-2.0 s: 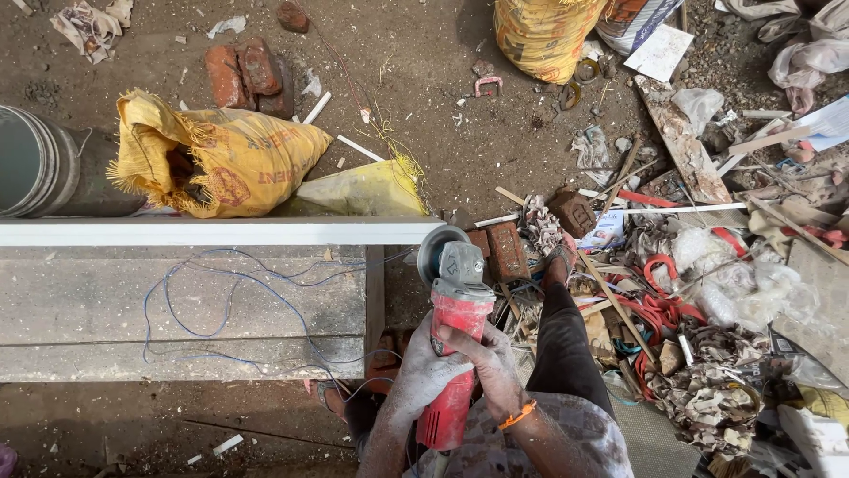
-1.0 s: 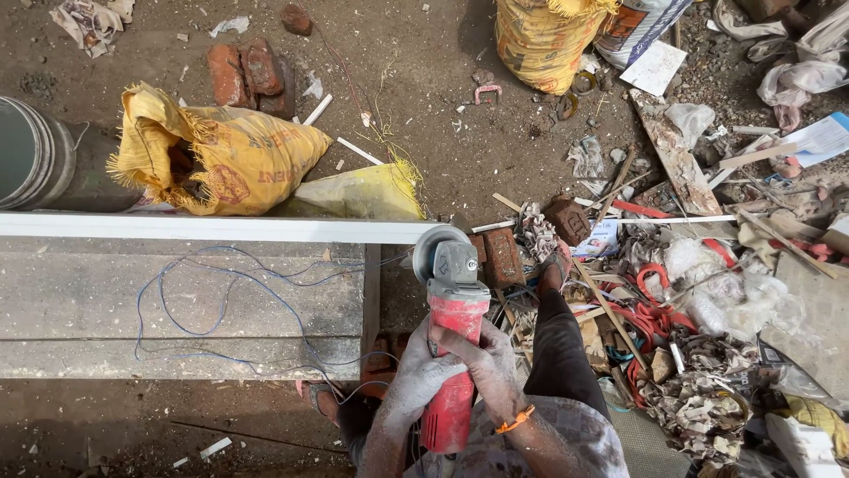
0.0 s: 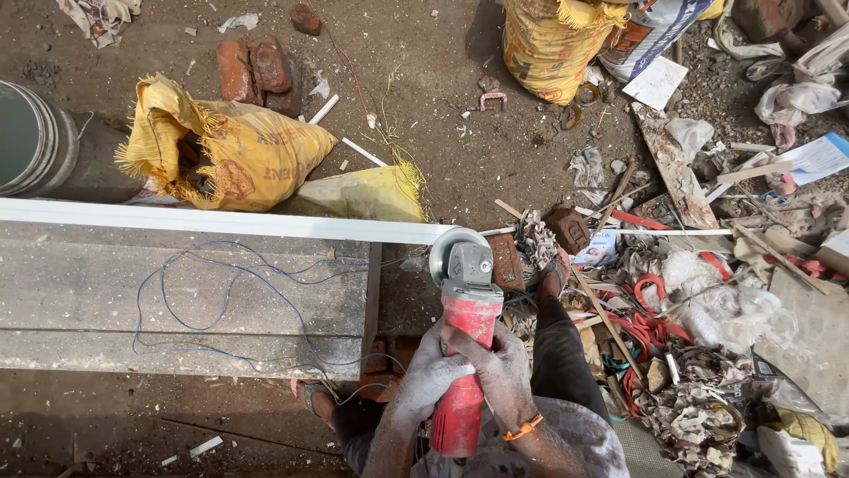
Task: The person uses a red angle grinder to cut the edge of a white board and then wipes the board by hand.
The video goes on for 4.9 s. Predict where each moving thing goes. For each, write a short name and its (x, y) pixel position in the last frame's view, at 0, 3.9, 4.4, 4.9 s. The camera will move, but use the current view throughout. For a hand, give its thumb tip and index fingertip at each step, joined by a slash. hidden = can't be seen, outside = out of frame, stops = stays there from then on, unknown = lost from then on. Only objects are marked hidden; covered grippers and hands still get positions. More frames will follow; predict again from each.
red angle grinder: (466, 337) hidden (629, 144) (557, 211)

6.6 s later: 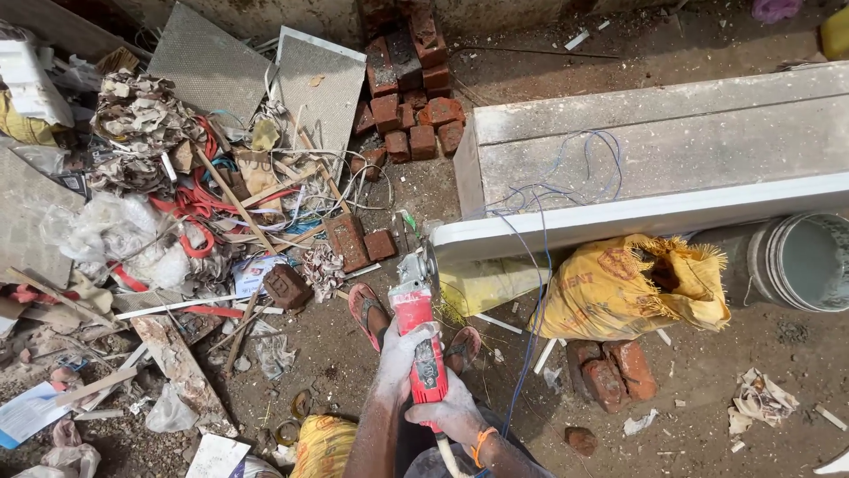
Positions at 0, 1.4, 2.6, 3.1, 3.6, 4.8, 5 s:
red angle grinder: (419, 325) (420, 315) (419, 313) stops
left hand: (432, 328)/(425, 315) (434, 317)/(425, 300) stops
right hand: (411, 418)/(417, 383) (404, 402)/(408, 371) (401, 396)/(405, 367) stops

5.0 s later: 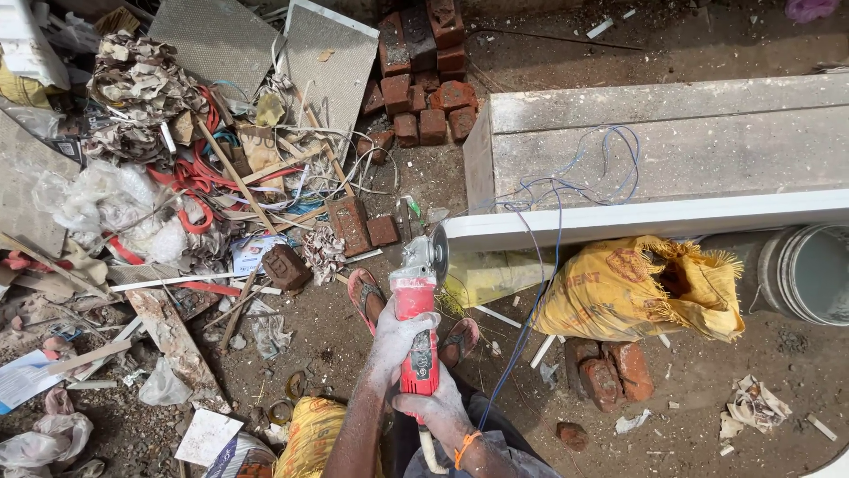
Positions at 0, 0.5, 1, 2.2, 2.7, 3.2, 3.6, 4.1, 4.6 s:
left hand: (435, 319)/(424, 298) (433, 319)/(424, 296) (436, 319)/(426, 296) (438, 314)/(428, 292) (438, 317)/(426, 294) (446, 315)/(425, 293) (454, 315)/(423, 290) stops
right hand: (398, 406)/(402, 375) (396, 404)/(401, 375) (395, 404)/(402, 379) (398, 396)/(404, 370) (399, 399)/(404, 372) (408, 400)/(412, 377) (414, 401)/(412, 377) stops

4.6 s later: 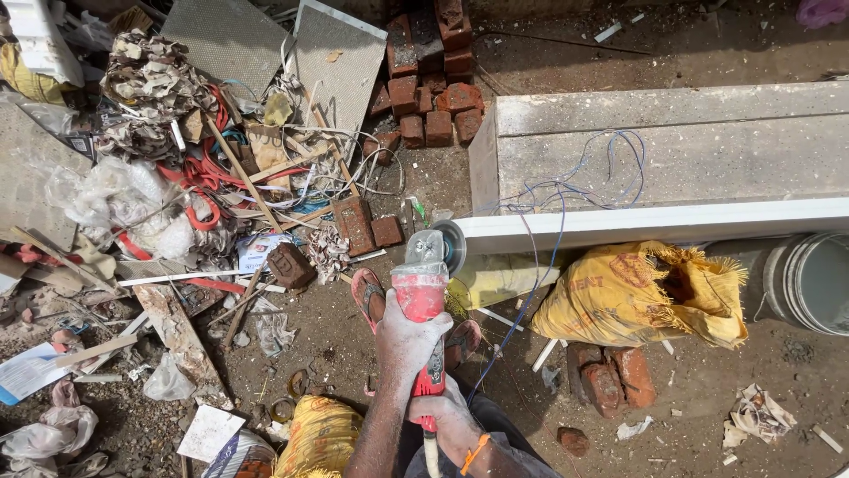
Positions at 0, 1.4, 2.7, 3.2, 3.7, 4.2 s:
red angle grinder: (423, 311) (426, 326) (432, 325) (438, 328) stops
left hand: (448, 318)/(412, 296) (446, 326)/(425, 308) (453, 328)/(433, 307) (458, 333)/(438, 309) stops
right hand: (414, 409)/(404, 379) (424, 428)/(423, 398) stops

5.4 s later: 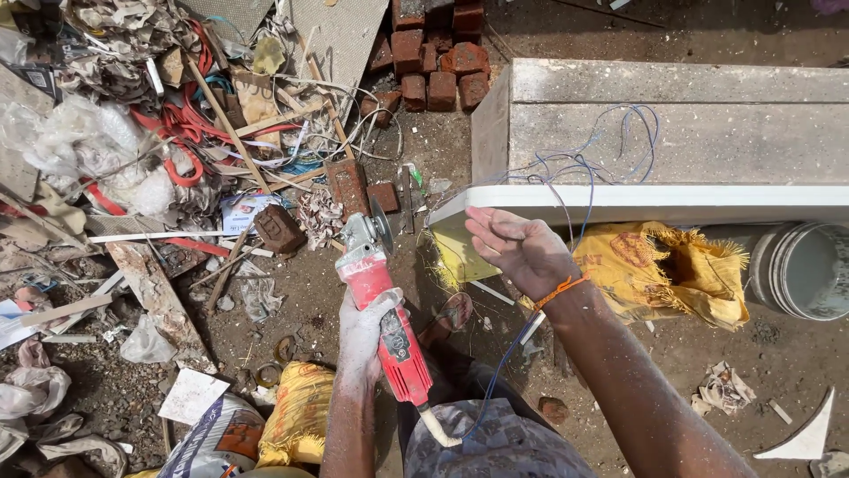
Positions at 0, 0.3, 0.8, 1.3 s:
red angle grinder: (381, 305) (386, 310) (433, 293) (436, 289)
left hand: (397, 293)/(381, 284) (404, 297)/(386, 283) (453, 295)/(428, 273) (458, 291)/(433, 271)
right hand: (500, 222)/(480, 211) (494, 258)/(484, 242) (420, 378)/(419, 373) (428, 368)/(423, 367)

